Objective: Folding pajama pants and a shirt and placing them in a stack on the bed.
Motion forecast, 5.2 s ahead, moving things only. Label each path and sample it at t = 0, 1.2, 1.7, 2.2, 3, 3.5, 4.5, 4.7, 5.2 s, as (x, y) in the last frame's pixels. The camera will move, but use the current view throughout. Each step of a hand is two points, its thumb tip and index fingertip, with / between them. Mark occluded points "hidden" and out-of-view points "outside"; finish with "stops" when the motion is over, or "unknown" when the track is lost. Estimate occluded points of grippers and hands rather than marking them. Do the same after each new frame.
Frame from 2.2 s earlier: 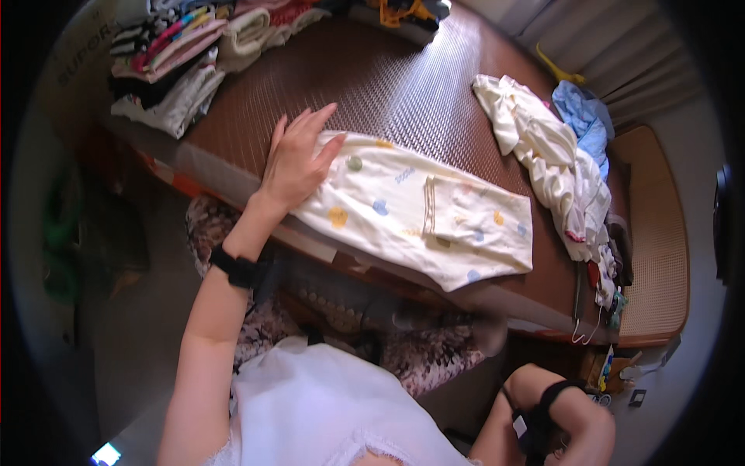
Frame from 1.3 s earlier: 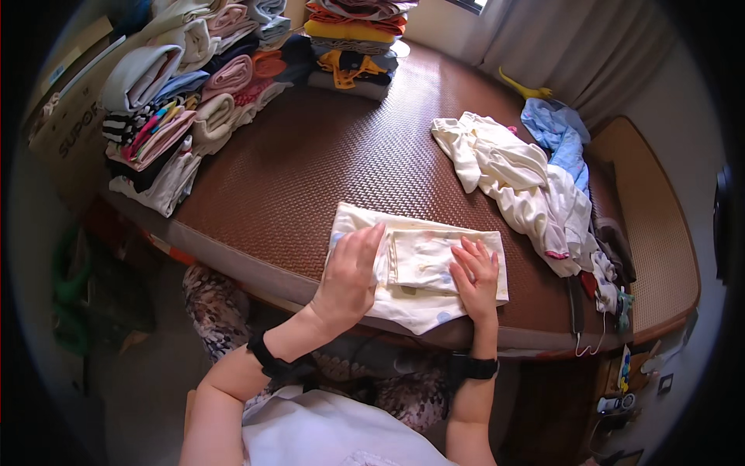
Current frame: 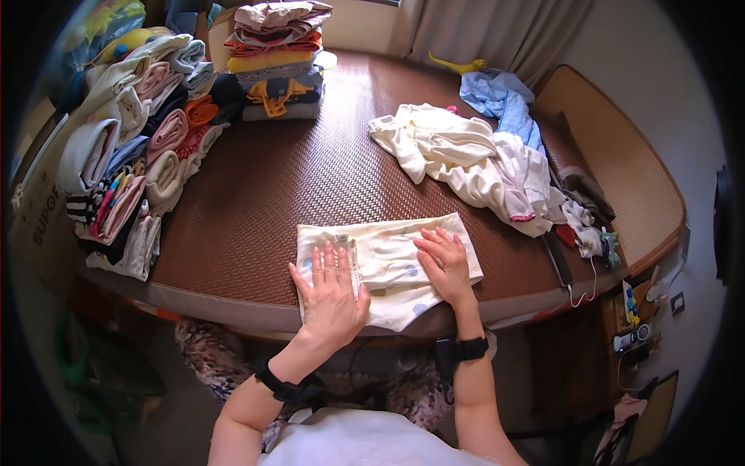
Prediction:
white pajama pants with pastel print: (387, 266) (378, 264) (374, 265) (380, 262) (382, 265) (370, 269) (378, 268) (376, 268) (357, 273)
left hand: (362, 288)/(340, 249) (346, 281)/(343, 247) (355, 250)/(348, 242) (353, 249)/(352, 234) (375, 299)/(387, 277) (375, 297)/(377, 278) unknown
right hand: (420, 256)/(418, 243) (463, 230)/(466, 229) (392, 289)/(390, 270) (384, 289)/(380, 277) (450, 251)/(454, 240) (435, 271)/(420, 250) (428, 237)/(454, 214) (447, 269)/(479, 250) (409, 288)/(406, 274)

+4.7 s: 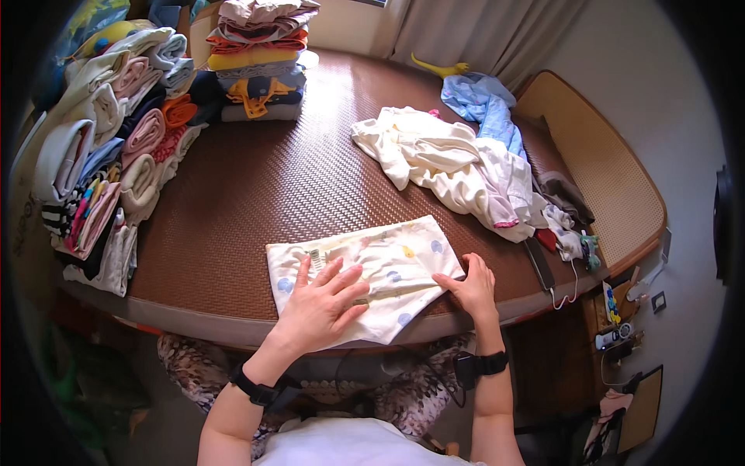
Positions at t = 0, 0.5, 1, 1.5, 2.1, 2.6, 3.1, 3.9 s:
white pajama pants with pastel print: (363, 277) (346, 284) (345, 285) (345, 285) (368, 289) (383, 273) (377, 270) (386, 255)
left hand: (363, 309)/(366, 287) (365, 309)/(367, 286) (347, 298)/(351, 275) (264, 267)/(298, 259) (291, 330)/(320, 314) (336, 265)/(333, 263) (339, 239)/(329, 245) (341, 233)/(333, 238)
right hand: (434, 277)/(465, 257) (398, 298)/(395, 284) (391, 298)/(381, 271) (410, 292)/(398, 267) (412, 272)/(406, 246) (386, 318)/(389, 304) (406, 276)/(410, 290) (399, 265)/(409, 247)

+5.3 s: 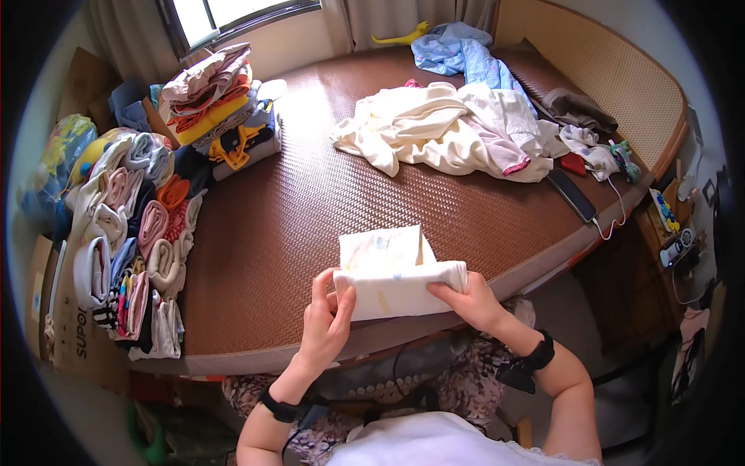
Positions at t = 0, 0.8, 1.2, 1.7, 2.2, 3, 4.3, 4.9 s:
white pajama pants with pastel print: (396, 277) (396, 273) (395, 266) (388, 281) (359, 280) (354, 281) (90, 245) (86, 238)
left hand: (352, 292)/(343, 276) (367, 273)/(354, 261) (362, 247)/(342, 241) (371, 284)/(358, 257) (331, 298)/(341, 282) (341, 277)/(304, 258) (236, 297)/(234, 292) (239, 297)/(238, 293)
right hand: (431, 289)/(430, 283) (418, 249)/(434, 236) (398, 239)/(417, 235) (403, 274)/(422, 251) (388, 299)/(379, 291) (400, 321)/(394, 290) (94, 231)/(92, 209) (95, 227)/(102, 190)

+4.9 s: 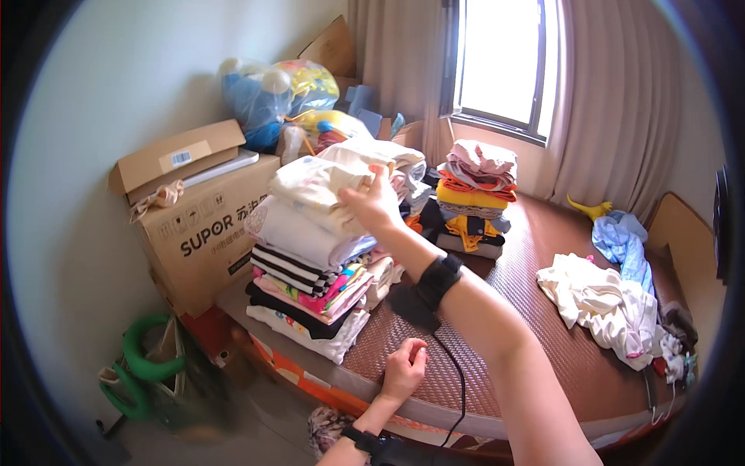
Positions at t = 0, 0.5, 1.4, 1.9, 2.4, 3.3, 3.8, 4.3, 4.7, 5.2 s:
white pajama pants with pastel print: (320, 190) (301, 195) (316, 193) (326, 193) stops
plain cream pants: (584, 298) (584, 298) (584, 298) (584, 298) (581, 292) (544, 378) (541, 387) (532, 375) (512, 381) (500, 391)
left hand: (423, 351)/(423, 347) (412, 353)/(414, 349) (339, 216)/(313, 189) (503, 383)/(502, 352) (508, 375)/(507, 359) (500, 358)/(485, 335) (507, 370)/(493, 370) (474, 459)/(470, 456) (455, 377)/(476, 363) (422, 415)/(425, 402)
right hand: (345, 194)/(370, 172) (523, 358)/(525, 350) (557, 382)/(562, 365) (553, 379)/(557, 363) (585, 312)/(588, 304) (536, 442)/(549, 424) outside/(503, 455) (608, 288)/(593, 294) (607, 376)/(613, 355) (622, 359)/(622, 354)

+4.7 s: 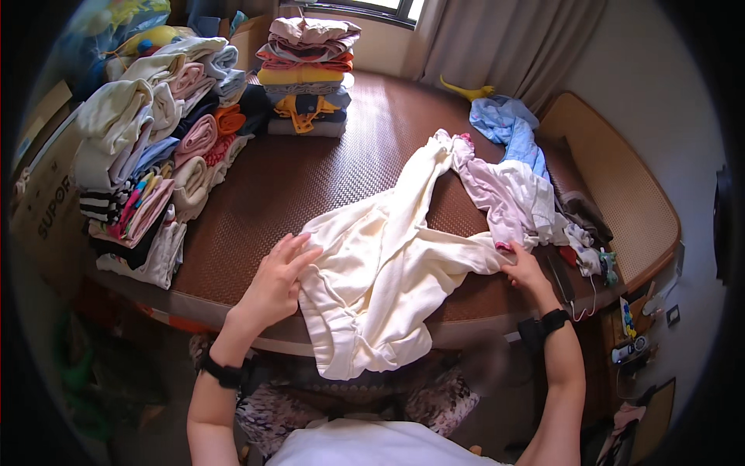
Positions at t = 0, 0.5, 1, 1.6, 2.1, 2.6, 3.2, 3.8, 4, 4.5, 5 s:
plain cream pants: (378, 274) (367, 287) (393, 282) (400, 311) (404, 321) (414, 304) (419, 306) (403, 305) (397, 297) (375, 265) (383, 263)
left hand: (297, 278)/(316, 258) (272, 329)/(268, 314) (384, 335)/(382, 317) (377, 369)/(369, 341) (371, 339)/(374, 311) (382, 308)/(389, 281) (429, 362)/(436, 348) (388, 283)/(390, 274) (321, 231)/(328, 233) (305, 251)/(280, 226) (367, 281)/(351, 292)
right hand: (505, 265)/(509, 242) (521, 246)/(521, 241) (390, 330)/(390, 297) (392, 339)/(395, 317) (422, 333)/(416, 302) (400, 360)/(410, 344) (416, 317)/(412, 293) (379, 310)/(376, 277) (454, 325)/(434, 280) (432, 309)/(442, 281) (457, 290)/(468, 273)

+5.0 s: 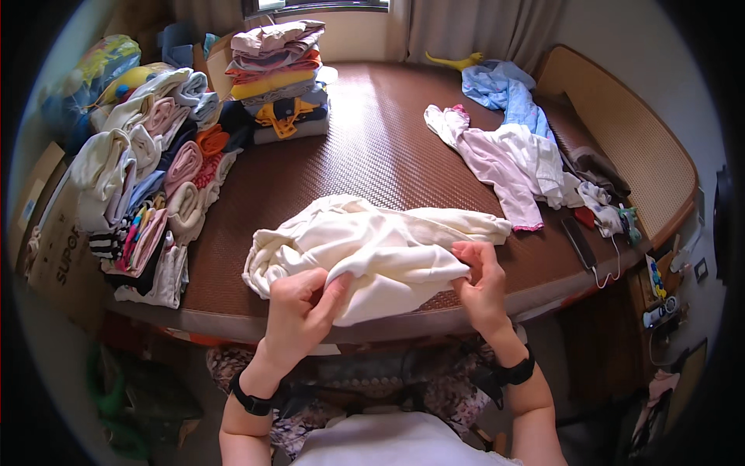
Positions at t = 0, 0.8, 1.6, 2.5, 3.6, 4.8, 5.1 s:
plain cream pants: (361, 256) (352, 261) (388, 263) (372, 278) (304, 265) (396, 280) (391, 278)
left hand: (343, 277)/(332, 290) (398, 320)/(379, 324) (310, 261)/(307, 238) (319, 299)/(333, 259) (259, 277)/(266, 258) (292, 233)/(287, 217) (288, 233)/(277, 227)
right hand: (453, 273)/(461, 253) (388, 328)/(375, 303) (546, 253)/(535, 250) (413, 257)/(405, 234) (347, 283)/(336, 260) (373, 285)/(358, 266) (382, 298)/(371, 277)

